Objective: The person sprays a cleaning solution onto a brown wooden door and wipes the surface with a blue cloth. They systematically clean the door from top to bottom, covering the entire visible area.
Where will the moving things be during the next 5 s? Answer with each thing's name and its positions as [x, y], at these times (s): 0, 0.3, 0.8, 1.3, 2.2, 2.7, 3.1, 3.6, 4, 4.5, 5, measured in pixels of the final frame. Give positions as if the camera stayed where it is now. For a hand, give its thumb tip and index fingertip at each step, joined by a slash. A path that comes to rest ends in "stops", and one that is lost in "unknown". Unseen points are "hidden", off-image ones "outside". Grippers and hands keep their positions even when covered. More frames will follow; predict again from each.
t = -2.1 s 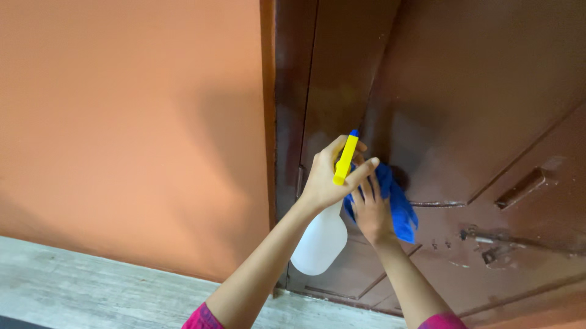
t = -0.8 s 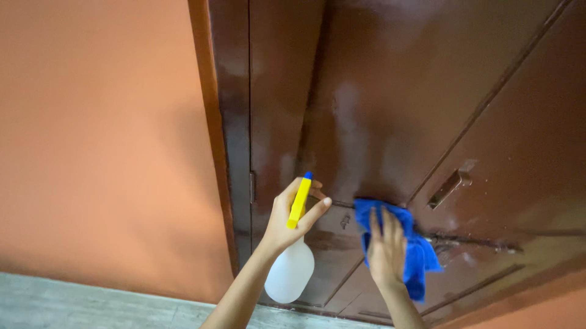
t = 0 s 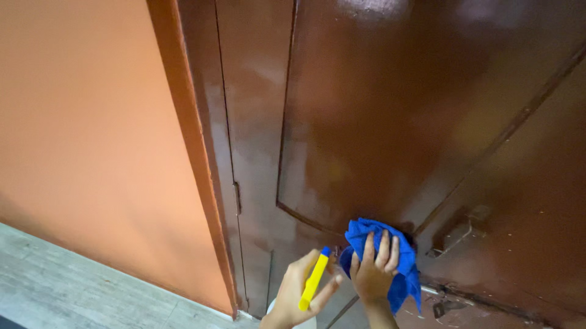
white spray bottle with yellow trigger head: [306, 300] [310, 303] [305, 296] [325, 241] [329, 231] [330, 219] [328, 216] [317, 218] stops
blue cleaning cloth: [385, 259] [381, 259] [390, 258] [411, 228] [426, 218] [443, 176] [471, 152] [429, 205] [406, 186] [384, 156] [381, 140]
left hand: [338, 280]/[330, 268] [339, 284]/[328, 273] [334, 282]/[322, 273] [348, 239]/[343, 229] [370, 206]/[374, 195] [368, 191]/[364, 177] [367, 187]/[362, 172] [356, 183]/[354, 175] [350, 183]/[346, 172] [346, 188]/[339, 176] [349, 187]/[345, 174]
right hand: [355, 251]/[371, 233] [357, 253]/[374, 238] [364, 252]/[381, 236] [383, 220]/[410, 207] [405, 190]/[442, 196] [410, 142]/[450, 121] [437, 114]/[480, 90] [399, 179]/[422, 167] [375, 166]/[396, 148] [348, 138]/[359, 118] [340, 152]/[334, 130]

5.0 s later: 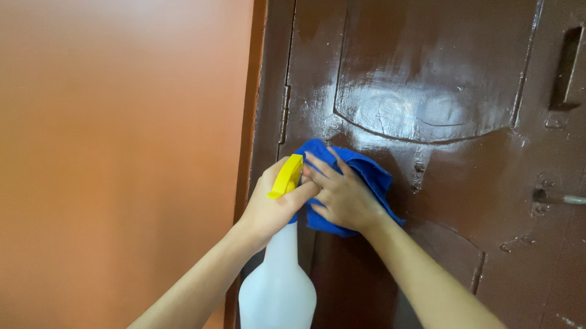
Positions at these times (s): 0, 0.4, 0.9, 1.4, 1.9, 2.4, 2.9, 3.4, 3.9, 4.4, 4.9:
white spray bottle with yellow trigger head: [282, 248] [286, 247] [275, 240] [272, 218] [255, 240] [265, 235] [255, 222] [258, 229] [257, 233] [259, 232] [254, 228]
blue cleaning cloth: [348, 187] [351, 149] [389, 151] [364, 168] [391, 206] [390, 211] [393, 197] [349, 171] [330, 194] [376, 185] [423, 194]
left hand: [315, 188]/[310, 179] [321, 192]/[314, 184] [309, 196]/[301, 191] [300, 164]/[292, 170] [283, 190]/[281, 201] [299, 181]/[297, 195] [296, 164]/[291, 174] [301, 172]/[296, 182] [302, 174]/[299, 184] [302, 172]/[295, 182] [296, 165]/[289, 177]
right hand: [311, 207]/[303, 180] [322, 148]/[330, 109] [359, 141]/[375, 111] [336, 171]/[337, 131] [363, 192]/[385, 171] [365, 198]/[387, 178] [369, 182]/[393, 161] [319, 172]/[327, 138] [301, 198]/[302, 168] [342, 188]/[346, 154] [390, 187]/[411, 161]

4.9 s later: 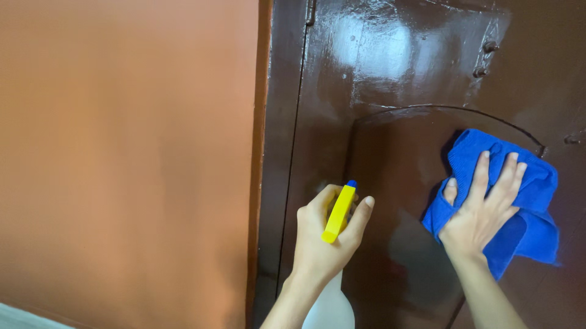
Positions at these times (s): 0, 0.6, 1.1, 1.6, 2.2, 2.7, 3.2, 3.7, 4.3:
white spray bottle with yellow trigger head: [331, 283] [333, 284] [336, 285] [332, 287] [331, 290] [335, 292] [335, 291] [334, 291] [336, 305]
blue cleaning cloth: [496, 196] [421, 174] [408, 202] [479, 190] [461, 264] [447, 280] [464, 199] [429, 269] [405, 289]
left hand: [370, 199]/[354, 203] [374, 204]/[360, 205] [381, 201]/[368, 206] [373, 207]/[357, 211] [370, 213]/[356, 217] [374, 212]/[360, 219] [374, 214]/[359, 217] [373, 211]/[360, 215] [379, 218]/[364, 221]
right hand: [452, 180]/[486, 154] [379, 170]/[385, 133] [370, 212]/[364, 182] [428, 180]/[444, 143] [420, 250]/[445, 226] [407, 267]/[425, 242] [420, 194]/[431, 156] [388, 262]/[398, 232] [370, 289]/[371, 258]

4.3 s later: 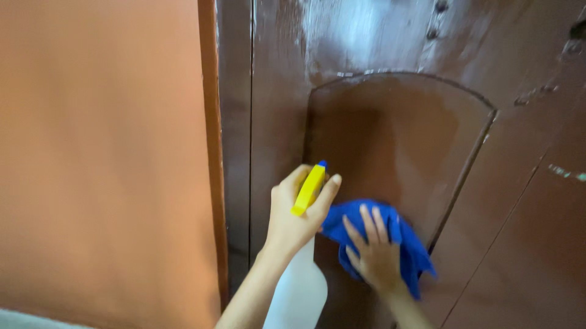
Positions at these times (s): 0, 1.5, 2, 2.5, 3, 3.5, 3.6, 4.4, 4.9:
white spray bottle with yellow trigger head: [303, 257] [303, 261] [304, 260] [304, 262] [305, 262] [303, 267] [303, 269] [311, 267] [317, 259]
blue cleaning cloth: [377, 243] [360, 256] [414, 177] [424, 206] [417, 241] [413, 269] [414, 273] [423, 157] [382, 161]
left hand: [338, 177]/[327, 181] [337, 180]/[326, 186] [336, 184]/[328, 191] [340, 186]/[331, 195] [340, 186]/[330, 192] [339, 187]/[328, 195] [339, 189]/[327, 199] [343, 187]/[334, 195] [351, 181]/[341, 186]
right hand: [347, 247]/[345, 219] [340, 271]/[322, 251] [375, 192]/[373, 155] [385, 205]/[402, 175] [381, 238]/[396, 214] [380, 267]/[391, 245] [380, 269]/[390, 246] [384, 149]/[406, 114] [342, 164]/[353, 132]

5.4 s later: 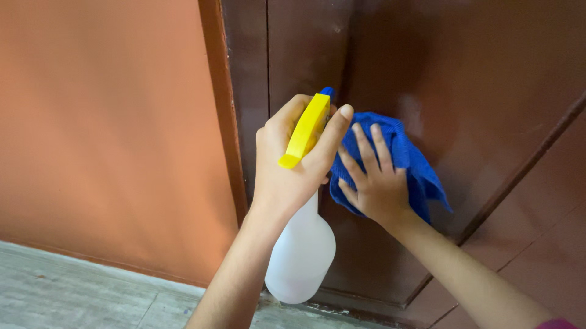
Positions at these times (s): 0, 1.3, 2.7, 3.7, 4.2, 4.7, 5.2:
white spray bottle with yellow trigger head: [305, 212] [282, 211] [280, 201] [281, 206] [283, 208] [286, 216] [291, 220]
blue cleaning cloth: [386, 166] [367, 136] [325, 162] [324, 172] [333, 196] [403, 121] [442, 110]
left hand: [348, 109]/[335, 118] [307, 111]/[299, 120] [306, 90]/[293, 100] [309, 95]/[296, 104] [314, 96]/[300, 109] [326, 101]/[308, 109] [335, 106]/[318, 111]
right hand: [341, 178]/[339, 145] [338, 154]/[325, 121] [293, 185]/[277, 168] [292, 186]/[286, 166] [294, 213]/[284, 196] [357, 142]/[353, 99] [386, 114]/[404, 68]

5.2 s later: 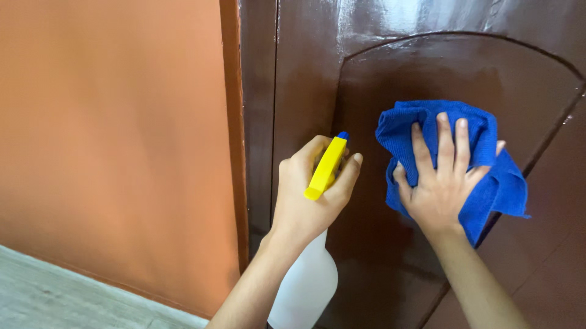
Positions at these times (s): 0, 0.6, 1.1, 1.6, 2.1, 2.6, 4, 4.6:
white spray bottle with yellow trigger head: [313, 247] [313, 248] [314, 246] [317, 246] [320, 247] [320, 246] [335, 246] [332, 250]
blue cleaning cloth: [449, 166] [493, 142] [468, 214] [442, 251] [476, 142] [403, 198] [514, 132] [490, 168]
left hand: [358, 155]/[343, 158] [358, 160]/[345, 164] [356, 161]/[344, 165] [361, 159]/[345, 162] [365, 161]/[349, 164] [363, 163]/[349, 163] [381, 165]/[367, 168] [377, 169]/[364, 172]
right hand: [399, 165]/[415, 129] [440, 143]/[456, 105] [425, 207]/[441, 180] [409, 252]/[420, 222] [428, 139]/[454, 99] [367, 214]/[360, 176] [454, 140]/[472, 90] [440, 165]/[476, 128]

